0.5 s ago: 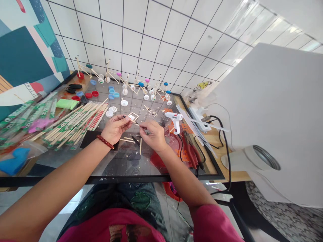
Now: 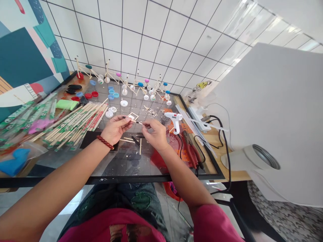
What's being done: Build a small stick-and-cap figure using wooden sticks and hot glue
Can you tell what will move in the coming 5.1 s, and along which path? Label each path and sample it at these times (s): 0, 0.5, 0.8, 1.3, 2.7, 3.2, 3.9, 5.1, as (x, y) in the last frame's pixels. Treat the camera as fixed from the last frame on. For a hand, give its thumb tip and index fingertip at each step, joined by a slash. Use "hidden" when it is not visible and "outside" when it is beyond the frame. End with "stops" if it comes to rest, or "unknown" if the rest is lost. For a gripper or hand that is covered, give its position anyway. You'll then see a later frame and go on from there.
short wooden stick with dark marks: (138, 123) (140, 122) (138, 121) (136, 121) (138, 122) (133, 126) (129, 126) (130, 120)
left hand: (134, 118)/(127, 118) (133, 118)/(127, 118) (134, 119)/(127, 118) (136, 122)/(129, 119) (140, 124)/(135, 122) (131, 125)/(132, 127) (112, 118)/(109, 121) (128, 115)/(127, 128)
right hand: (143, 126)/(140, 127) (146, 125)/(144, 126) (145, 126)/(140, 120) (143, 127)/(138, 117) (142, 124)/(142, 118) (153, 121)/(151, 113) (147, 125)/(143, 125) (128, 121)/(128, 126)

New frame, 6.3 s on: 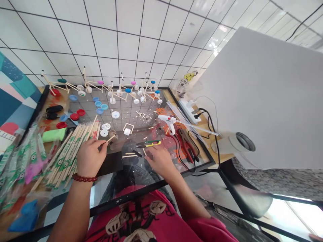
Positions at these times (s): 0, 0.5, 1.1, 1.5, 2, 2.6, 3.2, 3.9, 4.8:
short wooden stick with dark marks: (111, 139) (105, 159) (123, 169) (127, 171) (130, 169) (131, 167) (134, 163) stops
left hand: (105, 142)/(106, 142) (100, 164)/(100, 164) (119, 175)/(121, 176) (123, 177)/(124, 178) (128, 175)/(127, 177) (131, 159)/(130, 160) (127, 159)/(128, 163) (130, 163)/(135, 163) (120, 160)/(126, 168)
right hand: (146, 157)/(145, 155) (133, 163)/(131, 164) (127, 167)/(127, 157) (140, 165)/(131, 161) (135, 169)/(137, 166) (128, 172)/(128, 178) (132, 167)/(130, 174) (129, 170)/(130, 174) (132, 165)/(126, 170)

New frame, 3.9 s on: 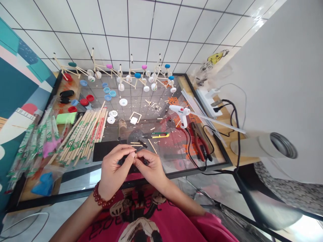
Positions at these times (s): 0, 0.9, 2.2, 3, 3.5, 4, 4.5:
short wooden stick with dark marks: (135, 155) (137, 155) (137, 155) (124, 152) (118, 146) (113, 140) (110, 136)
left hand: (133, 152)/(137, 153) (122, 148)/(128, 157) (121, 147)/(126, 158) (125, 145)/(124, 147) (116, 133)/(118, 134) (112, 134)/(116, 133) (89, 129)/(90, 125)
right hand: (131, 158)/(132, 163) (134, 154)/(128, 159) (134, 153)/(130, 156) (138, 153)/(134, 154) (146, 146)/(143, 146) (127, 147)/(127, 149) (156, 122)/(154, 123)

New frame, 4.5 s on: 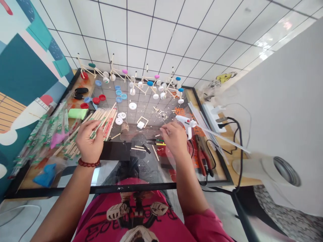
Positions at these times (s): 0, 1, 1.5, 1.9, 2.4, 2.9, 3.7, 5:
short plain wooden stick: (138, 150) (138, 150) (134, 152) (146, 156) (163, 147) (161, 136) (151, 143) (155, 143)
short plain wooden stick: (140, 147) (140, 147) (140, 147) (140, 147) (141, 149) (143, 150) (146, 142) (152, 144)
small black cap-like piece: (147, 148) (147, 148) (147, 148) (147, 148) (147, 148) (146, 146) (138, 135) (138, 135)
left hand: (100, 126)/(101, 122) (117, 123)/(119, 119) (89, 118)/(84, 110) (109, 121)/(108, 116) (140, 147)/(142, 150) (136, 150)/(137, 154) (153, 146)/(148, 147) (155, 152)/(150, 155)
right hand: (162, 129)/(160, 130) (162, 145)/(159, 147) (139, 156)/(137, 156) (152, 160)/(149, 161) (162, 151)/(161, 153) (157, 137)/(160, 139) (148, 142)/(150, 144) (150, 142)/(151, 144)

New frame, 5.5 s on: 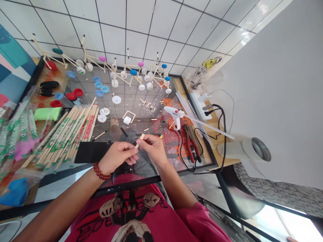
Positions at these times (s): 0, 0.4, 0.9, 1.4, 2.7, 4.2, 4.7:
white hot glue gun: (175, 114) (175, 114) (175, 114) (175, 114) (175, 114) (163, 114) (160, 115)
short plain wooden stick: (141, 140) (142, 140) (139, 140) (114, 121) (134, 128) (136, 135) (136, 135)
short plain wooden stick: (139, 141) (140, 139) (138, 140) (114, 119) (133, 127) (135, 133) (135, 133)
left hand: (144, 150)/(137, 156) (144, 148)/(138, 150) (140, 148)/(136, 152) (107, 123)/(107, 127) (126, 131)/(128, 133) (126, 122)/(124, 112) (131, 121)/(125, 114)
right hand: (136, 140)/(138, 143) (134, 143)/(138, 146) (131, 144)/(135, 147) (147, 125)/(146, 125) (154, 138)/(150, 137) (161, 118)/(160, 118) (160, 120)/(157, 120)

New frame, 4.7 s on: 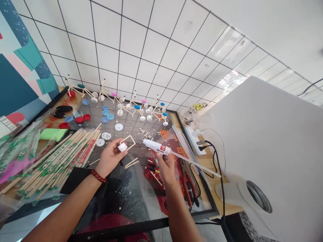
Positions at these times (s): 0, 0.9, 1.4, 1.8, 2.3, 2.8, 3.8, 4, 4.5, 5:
square stick frame with white cap: (127, 144) (127, 145) (122, 147) (116, 144) (119, 145) (120, 146) (125, 154) (122, 152) stops
white hot glue gun: (157, 147) (158, 148) (164, 146) (162, 147) (159, 147) (159, 148) (154, 150) (153, 153) stops
left hand: (130, 150)/(125, 141) (131, 153)/(125, 142) (120, 143)/(119, 142) (118, 144)/(118, 142) (117, 143)/(123, 142) (118, 143)/(123, 142) (126, 143)/(126, 148) (119, 138)/(122, 142) (118, 136)/(124, 145) (119, 138)/(124, 148)
right hand: (157, 152)/(154, 151) (158, 153)/(156, 153) (163, 151)/(162, 150) (160, 151)/(159, 152) (159, 152)/(158, 152) (159, 152)/(157, 153) (155, 154)/(153, 155) (154, 156)/(151, 157) (153, 157)/(150, 160) (153, 156)/(152, 162)

